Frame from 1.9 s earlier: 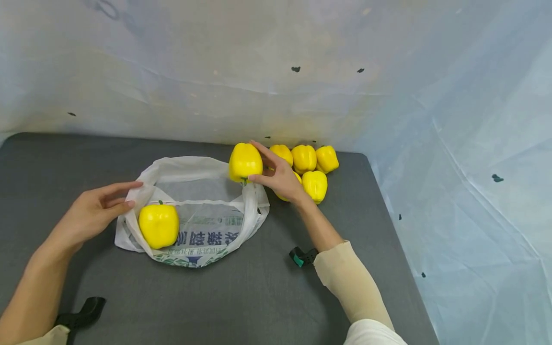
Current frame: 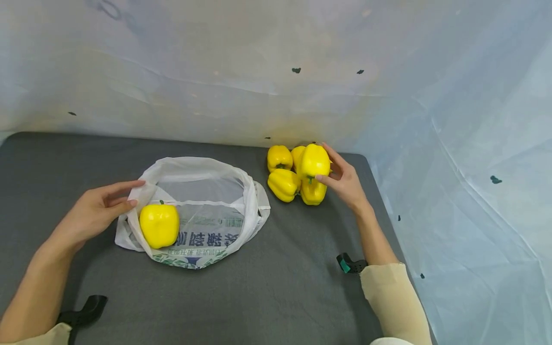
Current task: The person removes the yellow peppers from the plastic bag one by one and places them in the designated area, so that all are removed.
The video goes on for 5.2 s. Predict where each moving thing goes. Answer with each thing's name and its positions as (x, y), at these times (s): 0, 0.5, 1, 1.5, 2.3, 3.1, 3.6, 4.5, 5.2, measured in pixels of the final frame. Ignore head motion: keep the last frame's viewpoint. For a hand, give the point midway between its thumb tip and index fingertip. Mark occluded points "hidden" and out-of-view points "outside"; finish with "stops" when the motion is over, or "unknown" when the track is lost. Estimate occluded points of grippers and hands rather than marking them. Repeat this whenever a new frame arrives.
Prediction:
yellow bell pepper: (315, 162) (324, 165) (336, 170) (342, 178) (341, 186) (335, 185) stops
right hand: (316, 160) (327, 162) (339, 167) (347, 174) (346, 184) (341, 184) (344, 180) (330, 175) (296, 184)

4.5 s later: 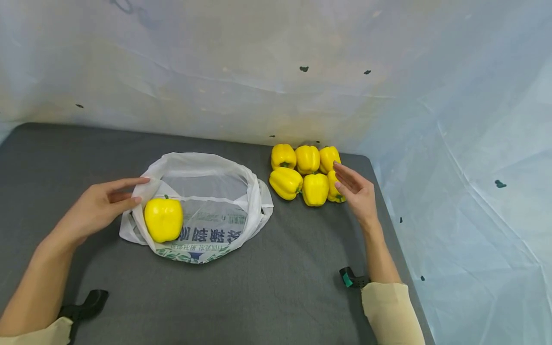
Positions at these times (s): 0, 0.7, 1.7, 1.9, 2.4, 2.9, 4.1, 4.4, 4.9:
right hand: (334, 175) (300, 182) (264, 193) (256, 197) (236, 202) (215, 207) (167, 216) (161, 219) (160, 216)

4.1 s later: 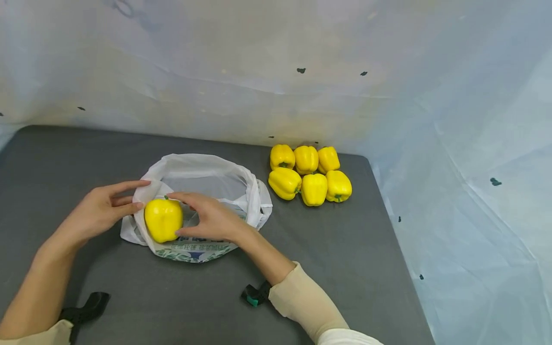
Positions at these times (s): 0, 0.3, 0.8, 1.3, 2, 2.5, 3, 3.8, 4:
yellow bell pepper: (164, 219) (163, 221) (163, 217) (172, 211) (198, 202) (211, 201) (226, 199) (251, 202) (260, 202)
right hand: (167, 216) (161, 219) (161, 216) (169, 211) (196, 201) (210, 200) (226, 199) (253, 202) (261, 201)

